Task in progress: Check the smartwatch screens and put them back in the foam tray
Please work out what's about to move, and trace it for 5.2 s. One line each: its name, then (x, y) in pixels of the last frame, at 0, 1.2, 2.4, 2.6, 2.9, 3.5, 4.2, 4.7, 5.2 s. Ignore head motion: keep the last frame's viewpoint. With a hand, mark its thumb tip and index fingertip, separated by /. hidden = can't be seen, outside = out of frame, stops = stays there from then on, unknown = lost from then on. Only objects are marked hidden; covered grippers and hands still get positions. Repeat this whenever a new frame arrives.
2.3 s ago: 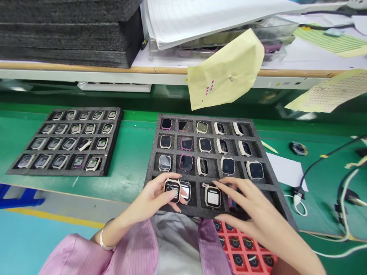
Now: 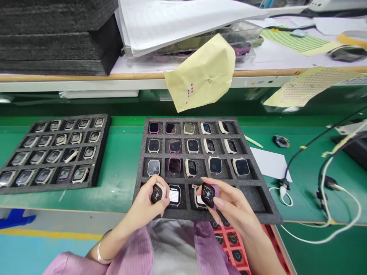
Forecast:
white smartwatch: (158, 193) (156, 194) (165, 192) (167, 194) (167, 195) (162, 196) stops
purple smartwatch: (209, 194) (210, 195) (209, 196) (208, 193) (206, 195) (203, 194) (204, 198) stops
left hand: (167, 198)/(164, 192) (166, 198)/(162, 193) (172, 196)/(173, 183) (166, 193)/(174, 180) (167, 196)/(175, 181) (173, 203)/(169, 192) (175, 202)/(170, 192) (171, 204)/(167, 194) (171, 204)/(167, 195)
right hand: (213, 196)/(202, 179) (215, 198)/(202, 180) (215, 195)/(202, 178) (210, 194)/(201, 171) (208, 194)/(201, 172) (209, 196)/(200, 174) (208, 205)/(198, 185) stops

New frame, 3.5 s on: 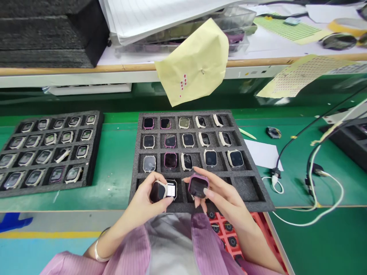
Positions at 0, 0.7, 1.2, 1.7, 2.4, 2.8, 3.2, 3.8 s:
purple smartwatch: (198, 186) (200, 190) (200, 192) (200, 193) (202, 192) (202, 192) (205, 192) (207, 195)
left hand: (169, 196)/(165, 186) (171, 196)/(166, 186) (167, 198)/(163, 189) (168, 198)/(163, 189) (166, 196)/(160, 186) (165, 197)/(160, 186) (165, 195)/(158, 185) (167, 192)/(158, 184)
right hand: (204, 188)/(195, 167) (203, 197)/(194, 178) (204, 197)/(193, 179) (203, 197)/(193, 179) (205, 195)/(195, 178) (205, 195)/(196, 178) (209, 195)/(200, 177) (214, 198)/(202, 178)

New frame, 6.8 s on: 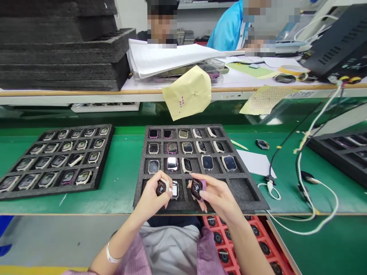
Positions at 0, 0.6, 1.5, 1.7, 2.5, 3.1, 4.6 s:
white smartwatch: (162, 187) (161, 186) (160, 187) (159, 187) (169, 188) (169, 189) (149, 187)
purple smartwatch: (198, 188) (200, 190) (202, 191) (201, 192) (198, 187) (197, 188) (220, 200)
left hand: (171, 192)/(167, 186) (172, 189)/(166, 185) (171, 188)/(165, 186) (170, 188)/(163, 187) (168, 188)/(174, 172) (170, 188)/(175, 173) (156, 191)/(156, 178)
right hand: (199, 191)/(191, 174) (201, 193)/(194, 175) (206, 192)/(196, 177) (205, 193)/(195, 178) (201, 180)/(192, 167) (194, 188)/(191, 169) (224, 165)/(228, 160)

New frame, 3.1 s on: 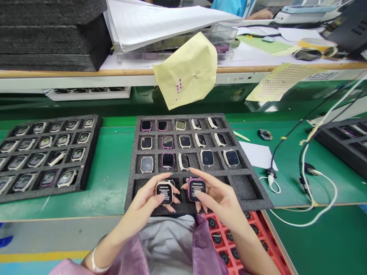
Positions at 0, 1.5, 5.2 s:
white smartwatch: (164, 192) (140, 190) hidden
purple smartwatch: (197, 189) (222, 200) (222, 200)
white smartwatch: (231, 157) (230, 164) (234, 179)
left hand: (165, 192)/(171, 173) (149, 193)/(149, 178) unknown
right hand: (194, 192)/(189, 167) (227, 161)/(231, 154) (242, 183)/(215, 159)

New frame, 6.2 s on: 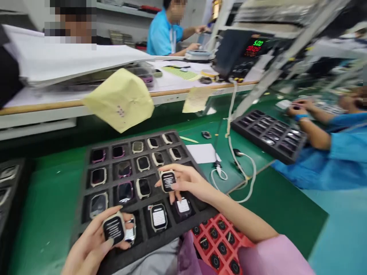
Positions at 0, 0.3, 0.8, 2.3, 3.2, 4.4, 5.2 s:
white smartwatch: (114, 228) (113, 227) (110, 226) (93, 242) stops
white smartwatch: (168, 181) (166, 179) (164, 182) hidden hidden (175, 166) (175, 166)
white smartwatch: hidden hidden (155, 173) (161, 173) (134, 163) (137, 176) (140, 175)
white smartwatch: (99, 205) (99, 205) (99, 205) (97, 198) (114, 173) (118, 188) (114, 187)
left hand: (113, 229)/(116, 208) (113, 227)/(117, 203) (111, 230)/(117, 201) (94, 235)/(93, 210) (105, 164)/(116, 156) (119, 189)/(123, 165) (117, 188)/(121, 166)
right hand: (170, 186)/(159, 170) (166, 181)/(158, 167) (164, 193)/(157, 166) (153, 172)/(159, 171) (133, 162)/(128, 146) (138, 174)/(128, 166) (140, 173)/(129, 164)

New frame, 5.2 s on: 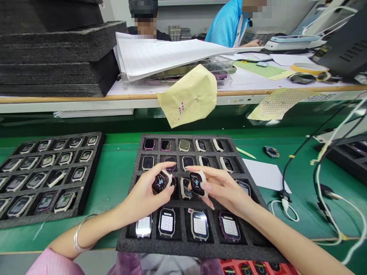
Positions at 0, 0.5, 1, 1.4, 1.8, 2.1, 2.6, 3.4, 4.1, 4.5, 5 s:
white smartwatch: (197, 183) (196, 183) (198, 184) (201, 187) (195, 181) (195, 182) (195, 183) (195, 180) (191, 180) (198, 174) (194, 179)
white smartwatch: (162, 182) (162, 186) (161, 186) (160, 186) (167, 182) (169, 183) (171, 183) (152, 186) (150, 191) (149, 195) hidden
purple smartwatch: (168, 186) (168, 186) (168, 186) (168, 186) (168, 186) (168, 186) (168, 186) (168, 186) (171, 187) (170, 177) (168, 179)
left hand: (171, 186)/(177, 166) (170, 189)/(179, 172) (171, 189)/(179, 171) (168, 188)/(177, 170) (175, 187)/(176, 170) (170, 189)/(177, 171) (173, 188)/(179, 173) (157, 195)/(161, 176) (177, 187)/(174, 183) (177, 167)/(178, 167) (176, 185)/(178, 172)
right hand: (201, 182)/(185, 167) (200, 182)/(185, 168) (201, 184)/(187, 170) (204, 186)/(189, 170) (198, 180)/(186, 169) (195, 183)/(185, 166) (192, 183)/(184, 168) (193, 178)/(185, 164) (195, 180)/(184, 164) (202, 175)/(191, 157) (198, 179)/(187, 164)

